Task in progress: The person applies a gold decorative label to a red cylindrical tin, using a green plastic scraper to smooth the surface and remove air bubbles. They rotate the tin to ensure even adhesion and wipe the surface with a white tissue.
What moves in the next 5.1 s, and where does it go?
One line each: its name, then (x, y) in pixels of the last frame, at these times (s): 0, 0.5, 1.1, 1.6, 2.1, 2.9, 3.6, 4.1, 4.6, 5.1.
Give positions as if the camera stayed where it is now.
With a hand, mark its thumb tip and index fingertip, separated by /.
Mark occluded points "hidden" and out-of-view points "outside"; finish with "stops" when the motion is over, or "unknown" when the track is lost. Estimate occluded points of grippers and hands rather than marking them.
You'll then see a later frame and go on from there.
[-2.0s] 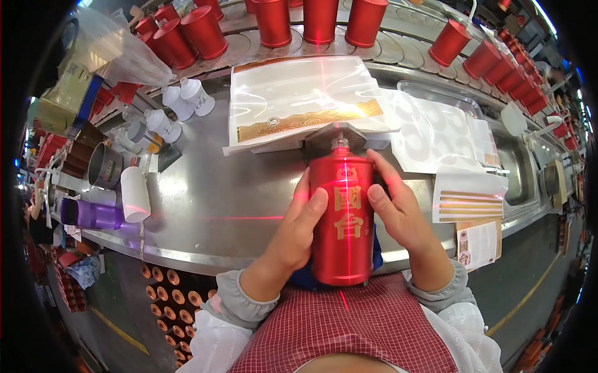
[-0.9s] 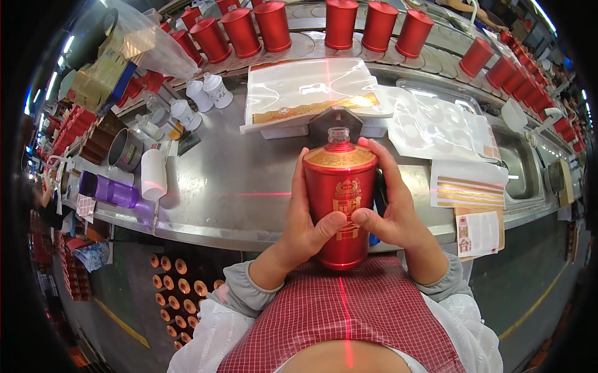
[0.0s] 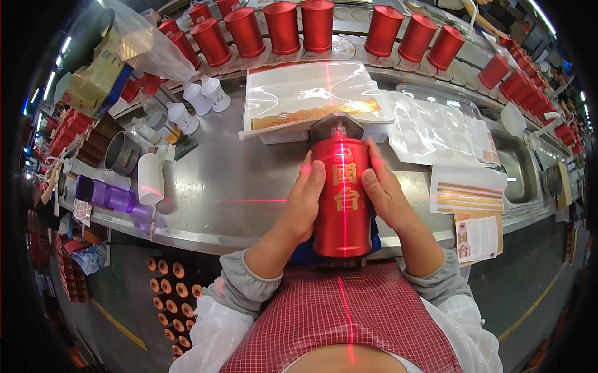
green plastic scraper: (376, 185) (372, 174) hidden hidden hidden (349, 170) (362, 209) (343, 201) (388, 139) (411, 144)
left hand: (315, 160)/(326, 150) (338, 181)/(312, 147) (326, 175)/(311, 144) (337, 184)/(308, 147) (338, 184)/(311, 147) (336, 186)/(310, 151) (335, 172)/(341, 125) (342, 243)/(317, 197) (331, 224)/(341, 177) (347, 227)/(357, 175)

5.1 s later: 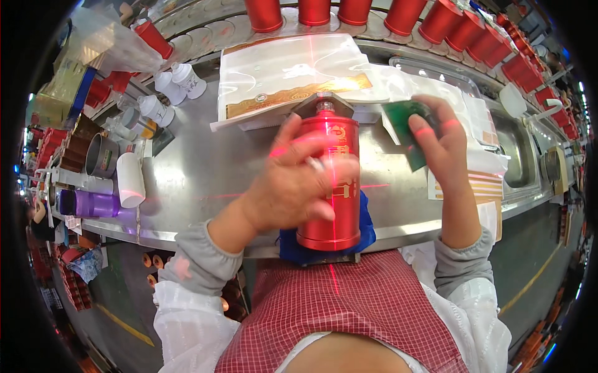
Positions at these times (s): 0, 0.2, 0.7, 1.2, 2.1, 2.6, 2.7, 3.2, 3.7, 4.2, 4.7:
red cylindrical bottle with gold lettering: (330, 181) (327, 180) (325, 177) (313, 172) (328, 173) (328, 179) (329, 180) (329, 182) (324, 187) (331, 178) (330, 174)
green plastic scraper: (409, 129) (359, 195) (411, 152) hidden hidden hidden hidden hidden hidden hidden hidden
gold decorative label strip: (299, 94) (299, 94) (299, 94) (299, 94) (299, 94) (297, 94) (297, 93) (378, 58) (426, 81) (438, 49) (389, 80)
left hand: (338, 230)/(348, 168) (336, 257)/(315, 164) (330, 258)/(285, 162) (292, 233)/(271, 144) (340, 241)/(297, 175) (340, 244)/(299, 179) (341, 244)/(300, 179) (340, 248)/(300, 184) (332, 250)/(294, 191) (339, 246)/(301, 178) (266, 175)/(300, 143)
right hand: (411, 122)/(408, 103) (363, 190)/(359, 169) (412, 144)/(404, 121) (347, 220)/(352, 204) (398, 214)/(393, 203) (358, 83)/(378, 85) (356, 83)/(375, 87) (424, 42)/(427, 47) (455, 71)/(457, 69) (493, 30)/(479, 16) unknown

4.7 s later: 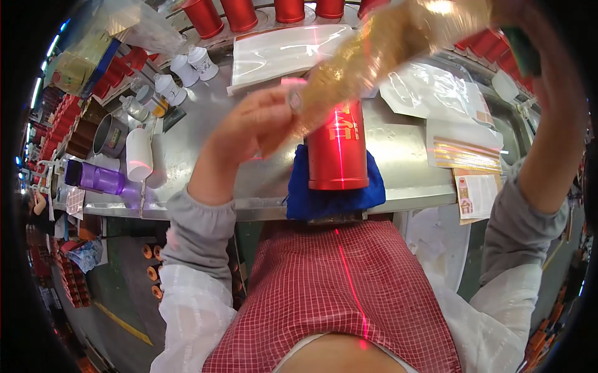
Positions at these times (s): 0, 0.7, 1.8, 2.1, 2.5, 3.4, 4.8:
gold decorative label strip: (383, 47) (375, 162) (370, 167) (369, 166) (366, 165) (370, 164) (365, 165)
left hand: (281, 109)/(310, 94) (307, 159)/(305, 173) (310, 166)/(306, 173) (312, 166)/(307, 173) (301, 161)/(295, 144) (336, 194)/(323, 154) (338, 193)/(330, 152)

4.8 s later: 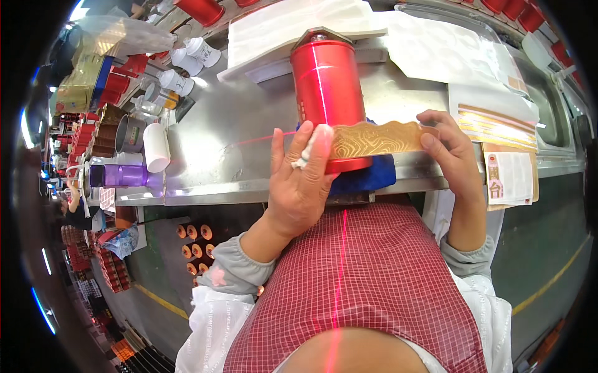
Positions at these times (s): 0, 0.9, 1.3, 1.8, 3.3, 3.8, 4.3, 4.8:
gold decorative label strip: (369, 139) (350, 140) (351, 140) (351, 141) (340, 142) (336, 143) (332, 143) (337, 142)
left hand: (337, 172)/(321, 129) (333, 167)/(323, 127) (342, 167)/(330, 124) (333, 172)/(341, 137) (347, 178)/(315, 122) (322, 149)/(294, 104) (313, 149)/(282, 113) (333, 142)/(298, 104)
right hand: (421, 139)/(421, 141) (389, 137)/(387, 142) (378, 142)/(375, 142) (370, 140)/(370, 141) (356, 169)/(359, 115) unknown

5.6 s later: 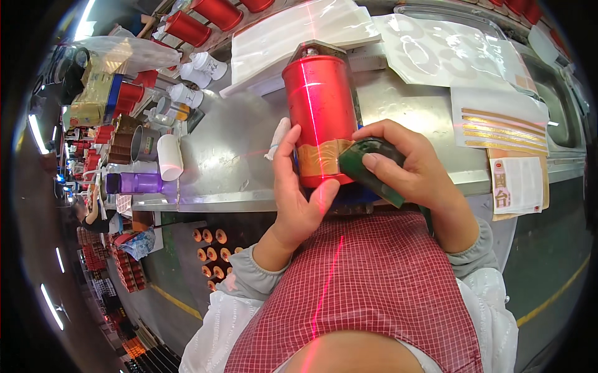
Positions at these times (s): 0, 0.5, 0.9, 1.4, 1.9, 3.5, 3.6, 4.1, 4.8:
green plastic scraper: (372, 166) (380, 135) (392, 131) (365, 149) (366, 184) (379, 158) (379, 159) (379, 158) (368, 160)
gold decorative label strip: (323, 158) (335, 156) (338, 157) (338, 157) (339, 156) (329, 157) stops
left hand: (332, 176)/(295, 128) (314, 166)/(310, 155) (313, 169)/(311, 159) (308, 167)/(305, 157) (304, 166)/(305, 156) (321, 163)/(290, 113) (325, 160)/(290, 113) (331, 157)/(291, 114) (345, 176)/(299, 127)
right hand: (370, 160)/(360, 137) (370, 141)/(367, 123) (382, 138)/(378, 118) (378, 162)/(369, 147) (374, 186)/(367, 169) (375, 150)/(373, 143) (374, 150)/(374, 143) (373, 149)/(376, 142) (366, 162)/(371, 146)

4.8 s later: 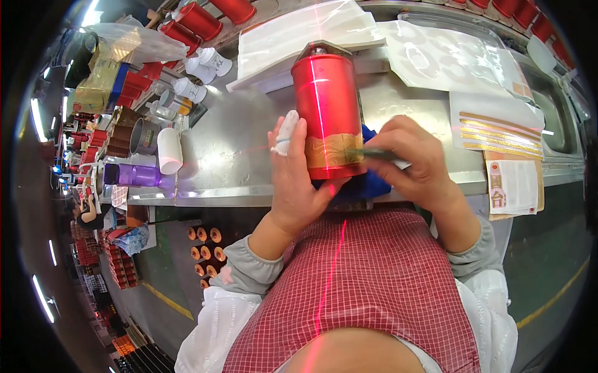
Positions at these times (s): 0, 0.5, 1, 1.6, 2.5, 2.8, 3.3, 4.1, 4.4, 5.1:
red cylindrical bottle with gold lettering: (329, 114) (331, 114) (331, 114) (327, 100) (328, 96) (330, 97) (329, 96) (330, 115) (330, 115) (330, 102)
green plastic scraper: (372, 155) (382, 128) (375, 128) (391, 127) (394, 126) (393, 127) (393, 128) (376, 149) (369, 167) (388, 153)
gold decorative label strip: (333, 150) (338, 151) (336, 152) (351, 151) (356, 151) (358, 153) (357, 153) (334, 150) (334, 151) (347, 149)
left hand: (348, 171)/(307, 120) (349, 178)/(304, 121) (320, 159)/(302, 121) (347, 147)/(353, 116) (359, 159)/(367, 118) (353, 156)/(367, 123) (354, 156)/(370, 123) (319, 160)/(317, 121) (317, 163)/(312, 126) (322, 153)/(337, 124)
right hand: (370, 156)/(376, 141) (373, 123)/(378, 114) (364, 125)/(371, 116) (378, 120)/(384, 114) (379, 122)/(387, 115) (380, 124)/(386, 116) (379, 125)/(386, 117) (371, 161)/(375, 144) (378, 176)/(372, 156) (383, 165)/(388, 149)

